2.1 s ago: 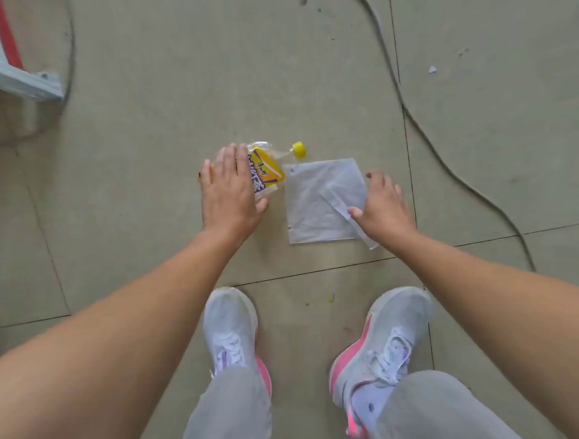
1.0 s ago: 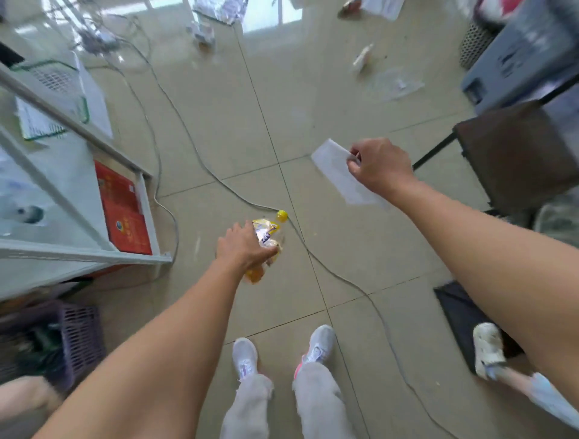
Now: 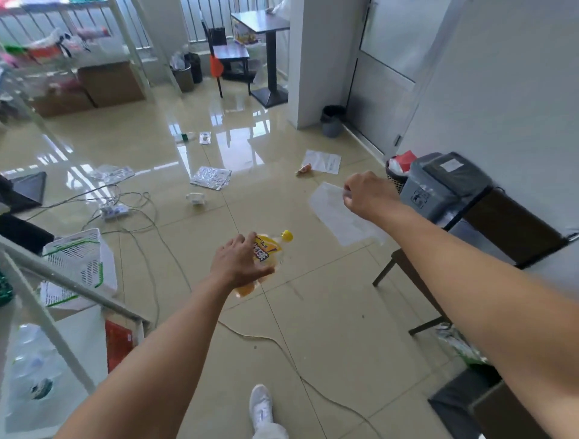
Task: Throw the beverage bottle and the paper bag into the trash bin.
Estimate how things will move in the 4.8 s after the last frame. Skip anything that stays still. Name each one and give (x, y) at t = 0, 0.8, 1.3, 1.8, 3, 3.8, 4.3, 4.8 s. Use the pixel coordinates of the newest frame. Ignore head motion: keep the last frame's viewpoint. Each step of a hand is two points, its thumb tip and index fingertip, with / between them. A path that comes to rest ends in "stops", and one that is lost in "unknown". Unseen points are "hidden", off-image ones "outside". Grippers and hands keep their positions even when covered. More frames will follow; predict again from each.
yellow-capped drink bottle: (262, 260) (266, 159) (258, 118) (262, 83) (281, 39) (318, 54) (326, 91) (331, 101)
plain white bag: (342, 215) (320, 118) (297, 83) (297, 52) (304, 29) (342, 41) (333, 88) (334, 95)
left hand: (274, 267)/(255, 233) (275, 157)/(263, 145) (267, 113)/(258, 114) (269, 80)/(263, 77) (284, 38)/(283, 36) (323, 52)/(318, 54) (332, 89)/(326, 92) (337, 99)/(332, 100)
right hand: (349, 192)/(352, 195) (326, 106)/(329, 109) (305, 75)/(307, 79) (308, 48)/(309, 51) (317, 33)/(316, 34) (346, 47)/(344, 46) (335, 89)/(334, 89) (337, 97)/(335, 97)

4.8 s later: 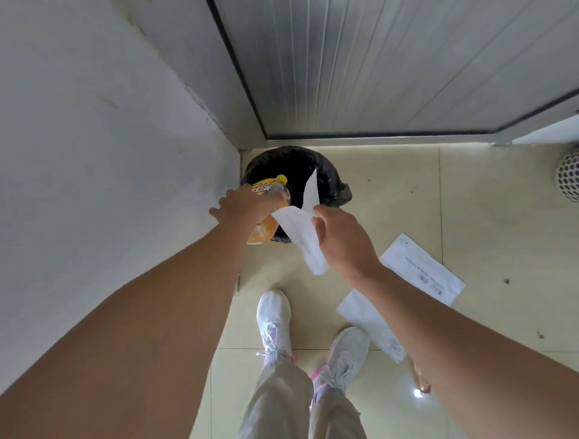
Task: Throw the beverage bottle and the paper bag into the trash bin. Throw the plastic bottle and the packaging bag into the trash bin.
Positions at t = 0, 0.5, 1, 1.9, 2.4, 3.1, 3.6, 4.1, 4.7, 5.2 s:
plain white bag: (305, 224) (291, 170) (284, 196) hidden hidden (281, 204) stops
left hand: (284, 189)/(249, 193) (234, 181)/(235, 193) (258, 221)/(251, 188) unknown
right hand: (320, 216)/(323, 227) (279, 201)/(284, 167) (300, 220)/(302, 189) unknown

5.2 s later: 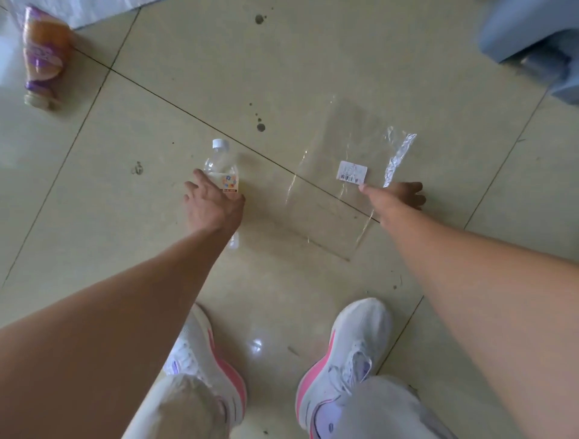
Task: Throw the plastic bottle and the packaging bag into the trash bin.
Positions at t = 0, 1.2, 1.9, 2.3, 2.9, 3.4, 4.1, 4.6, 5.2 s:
clear bottle with white cap and cream label: (223, 188) hidden hidden hidden hidden hidden outside outside outside
large clear plastic bag with sticker: (346, 179) hidden hidden hidden hidden hidden outside outside outside

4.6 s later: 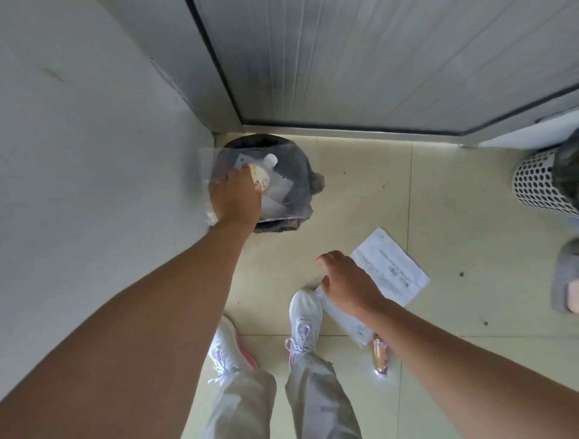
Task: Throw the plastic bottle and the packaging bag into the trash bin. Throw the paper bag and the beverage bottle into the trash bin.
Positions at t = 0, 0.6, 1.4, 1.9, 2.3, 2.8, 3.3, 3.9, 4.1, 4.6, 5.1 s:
white bag printed LEISURE WEAR: (375, 285) (375, 285) (375, 285) (375, 285) (375, 285) (370, 297) (391, 342) outside (277, 375) (255, 221) (257, 194)
small orange and purple bottle: (380, 354) (380, 354) (380, 354) (380, 354) (380, 341) (398, 356) (482, 419) outside (405, 437) (326, 245) (279, 173)
left hand: (256, 186)/(244, 167) (272, 268)/(283, 234) (373, 431)/(396, 387) (371, 347)/(381, 318) (354, 293)/(383, 277) (357, 296)/(360, 290) (362, 342)/(358, 332) (278, 400)/(272, 380) (250, 339)/(242, 319) (237, 207)/(229, 195) (245, 187)/(232, 182)
right hand: (329, 276)/(321, 262) (367, 337)/(368, 307) outside (407, 405)/(428, 381) (377, 346)/(390, 337) (394, 351)/(407, 348) (478, 410)/(506, 410) outside (395, 430)/(427, 400) (312, 248)/(338, 219) (278, 187)/(279, 152)

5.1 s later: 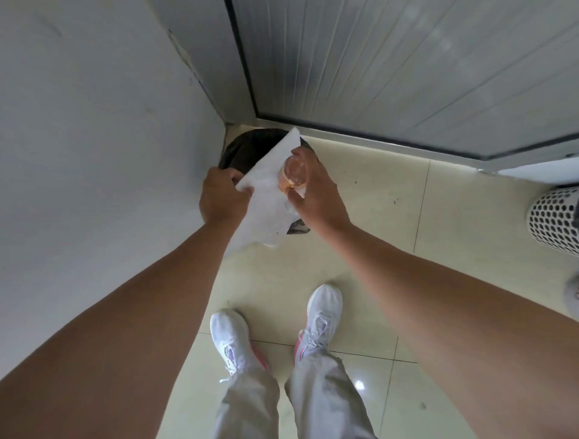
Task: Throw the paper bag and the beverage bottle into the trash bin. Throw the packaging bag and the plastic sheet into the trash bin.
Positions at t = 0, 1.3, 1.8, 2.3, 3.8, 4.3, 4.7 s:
white bag printed LEISURE WEAR: (267, 195) (246, 220) stops

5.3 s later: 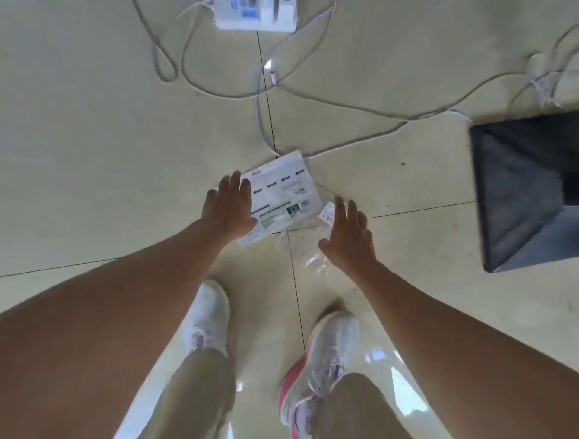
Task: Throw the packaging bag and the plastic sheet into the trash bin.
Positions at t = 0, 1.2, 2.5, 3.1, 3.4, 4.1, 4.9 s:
packaging bag with barcode and green print: (276, 196) (164, 174) hidden hidden hidden hidden hidden
small clear plastic sheet with label: (317, 231) (326, 192) hidden hidden hidden hidden hidden
left hand: (252, 218)/(242, 180) (134, 201)/(147, 207) unknown
right hand: (326, 241)/(341, 197) (360, 179)/(343, 189) unknown

